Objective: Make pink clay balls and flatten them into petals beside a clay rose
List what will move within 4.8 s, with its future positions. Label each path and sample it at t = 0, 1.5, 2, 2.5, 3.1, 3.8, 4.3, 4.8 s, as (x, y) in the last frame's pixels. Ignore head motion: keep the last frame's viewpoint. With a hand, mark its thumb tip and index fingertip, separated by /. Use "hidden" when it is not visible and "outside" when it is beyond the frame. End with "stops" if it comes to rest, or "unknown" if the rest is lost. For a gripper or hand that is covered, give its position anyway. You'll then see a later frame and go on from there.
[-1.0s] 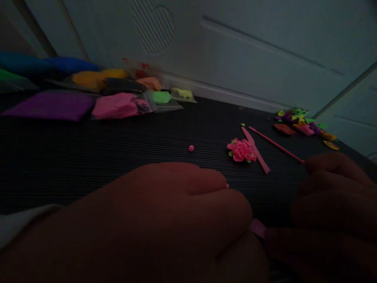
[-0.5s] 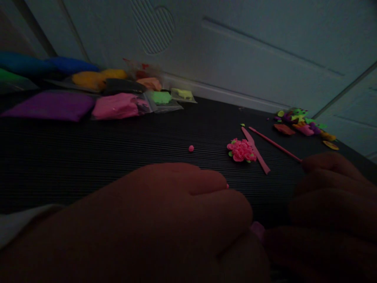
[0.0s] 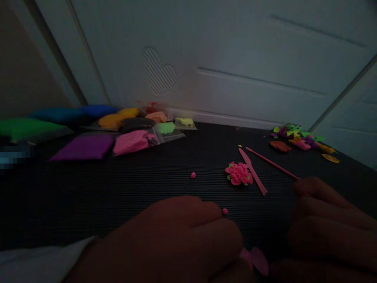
flat pink clay petal: (260, 261) (260, 261) (260, 261) (260, 261) (254, 258) (254, 256) (254, 256) (257, 258)
right hand: (281, 270)/(293, 275) (306, 262)/(300, 282) (309, 271)/outside (303, 259)/(300, 282) (291, 274)/outside outside outside outside

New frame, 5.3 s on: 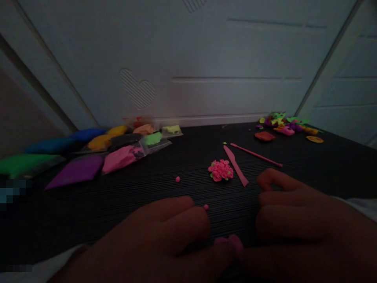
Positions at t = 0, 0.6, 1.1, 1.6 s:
left hand: (216, 247)/(223, 248) (217, 262)/(234, 245) (177, 208)/(186, 204) (182, 208)/(189, 212)
right hand: (254, 268)/(263, 270) (268, 246)/(245, 238) (275, 206)/(252, 200) (281, 209)/(255, 207)

